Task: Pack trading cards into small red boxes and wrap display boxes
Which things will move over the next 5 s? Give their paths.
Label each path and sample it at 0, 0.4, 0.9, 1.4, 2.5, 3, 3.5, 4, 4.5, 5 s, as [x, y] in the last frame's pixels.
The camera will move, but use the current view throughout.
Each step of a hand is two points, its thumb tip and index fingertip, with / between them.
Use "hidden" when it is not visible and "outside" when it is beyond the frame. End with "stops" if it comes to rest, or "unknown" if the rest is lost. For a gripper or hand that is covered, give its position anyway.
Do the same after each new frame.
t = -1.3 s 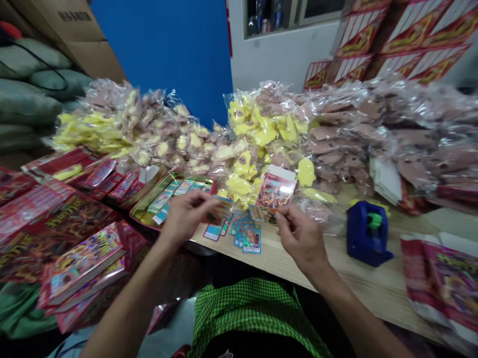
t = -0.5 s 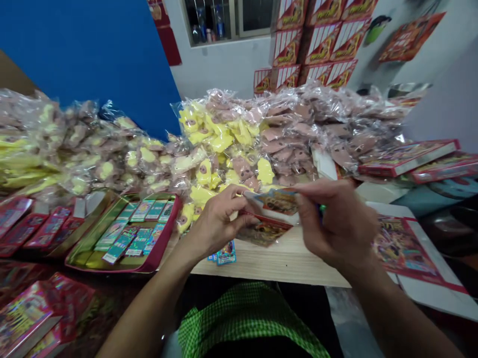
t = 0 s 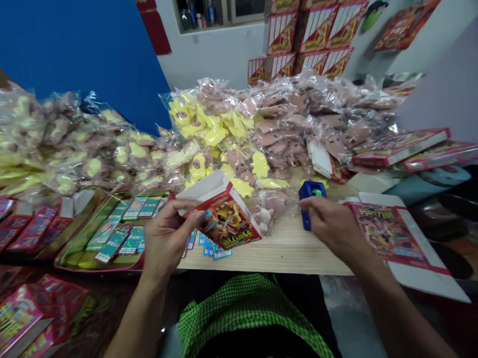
small red printed box: [224, 215] [266, 250] [262, 231] [261, 233] [265, 215] [260, 213] [263, 214] [265, 215] [282, 218] [282, 219]
bagged pink and white toy: [264, 216] [263, 223] [260, 197] hidden hidden hidden hidden hidden hidden hidden
left hand: [201, 212]/[197, 208] [252, 252]/[255, 256] [254, 226]/[254, 200] [254, 234]/[255, 199] [248, 213]/[243, 204] [242, 208]/[238, 195] [252, 213]/[250, 200] [255, 223]/[262, 218] [275, 226]/[279, 226] [277, 232]/[280, 231]
right hand: [310, 208]/[298, 207] [265, 204]/[259, 197] [324, 153]/[314, 138] [323, 203]/[277, 213] [295, 224]/[288, 205] [283, 214]/[279, 199] [281, 213]/[275, 209] [288, 219]/[279, 222] [320, 213]/[319, 218] [321, 218]/[327, 228]

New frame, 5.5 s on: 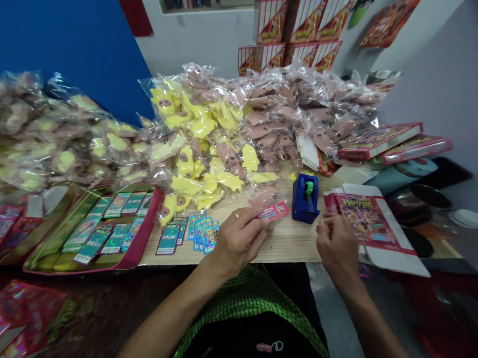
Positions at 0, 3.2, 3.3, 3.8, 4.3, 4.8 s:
small red printed box: [272, 214] outside stops
small red printed box: [367, 221] [262, 231] [261, 235] [256, 270] [253, 273] [252, 277]
left hand: [266, 226]/[270, 226] [250, 232]/[251, 212] [254, 227]/[253, 216] [242, 241]/[235, 225] [238, 241]/[238, 239] [243, 248]/[246, 241]
right hand: [313, 220]/[318, 228] [264, 225]/[258, 215] [269, 222]/[264, 213] [272, 236]/[267, 245] [264, 239]/[263, 244] [261, 246]/[265, 250]

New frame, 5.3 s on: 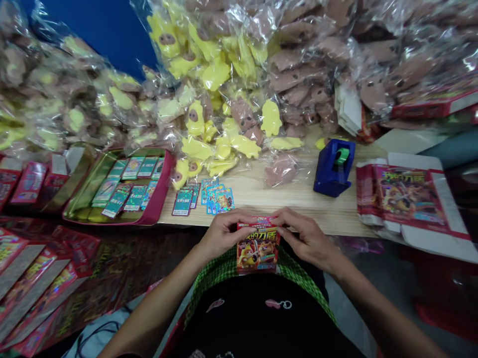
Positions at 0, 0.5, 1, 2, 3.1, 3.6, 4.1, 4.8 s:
small red printed box: [258, 247] [280, 182] [279, 182] [279, 180] [271, 200] [293, 196] [271, 207] [271, 207]
bagged pink and white toy: [281, 171] [281, 171] [281, 171] [281, 171] [297, 167] hidden hidden hidden
left hand: [256, 231]/[259, 225] [270, 190]/[278, 187] [272, 193]/[277, 190] [264, 192]/[277, 182] [278, 222]/[277, 176] [289, 229]/[289, 163] [259, 194]/[254, 188] [161, 209]/[165, 203]
right hand: [277, 229]/[272, 232] [340, 176]/[340, 179] unknown

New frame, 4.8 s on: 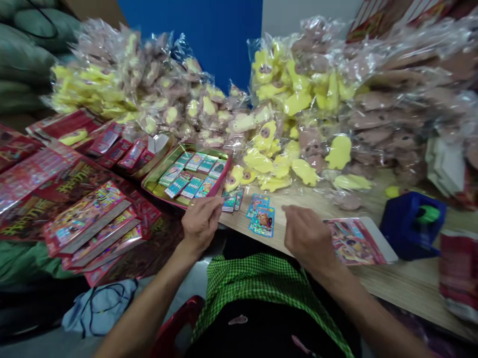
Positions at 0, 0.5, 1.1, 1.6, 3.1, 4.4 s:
small red printed box: [355, 242] [372, 241] [371, 229] [365, 206] [354, 206] [409, 220]
shiny trading card: [262, 222] [422, 214] [426, 216] hidden hidden hidden
left hand: [223, 204]/[228, 200] [366, 270]/[359, 210] [360, 245]/[360, 194] [355, 222]/[330, 183] [332, 209]/[343, 208] [372, 228]/[390, 226]
right hand: [289, 217]/[278, 207] [455, 225]/[441, 206] [467, 232]/[445, 232] [399, 225]/[397, 207] [376, 228]/[367, 226] unknown

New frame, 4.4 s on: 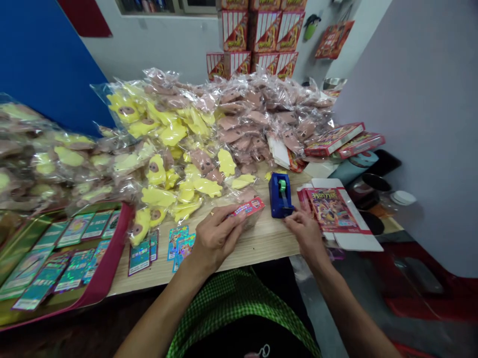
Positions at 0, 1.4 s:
left hand: [241, 222]/[247, 217] [241, 225]/[241, 228]

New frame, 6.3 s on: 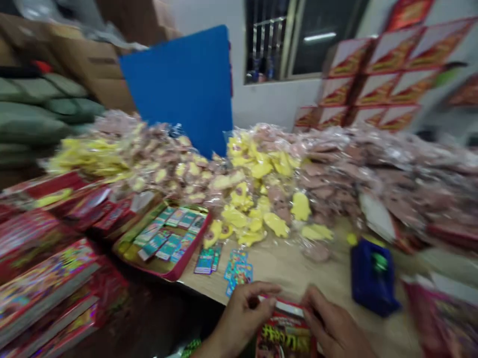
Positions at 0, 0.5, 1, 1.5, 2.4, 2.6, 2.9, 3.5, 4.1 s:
small red printed box: [284, 333] outside [323, 287] [320, 270] [321, 269] [322, 271] [323, 271] [302, 276] [319, 312]
bagged pink and white toy: [317, 252] [317, 252] [317, 252] [317, 252] [317, 252] [317, 252] [317, 252] [317, 252] [323, 238]
left hand: [279, 302]/[280, 293] [283, 337]/[292, 324] [322, 290]/[318, 262] [305, 274]/[317, 271] [313, 279]/[319, 276] [311, 278]/[315, 273] [313, 281]/[323, 275] [285, 249]/[283, 249] [308, 345]/[313, 295]
right hand: [297, 309]/[302, 325] [312, 335]/[304, 339] [355, 301]/[343, 282] [393, 299]/[385, 299] [371, 303]/[367, 311] [332, 286]/[323, 250] [319, 277]/[319, 243] [341, 280]/[336, 260] [332, 246]/[328, 244]

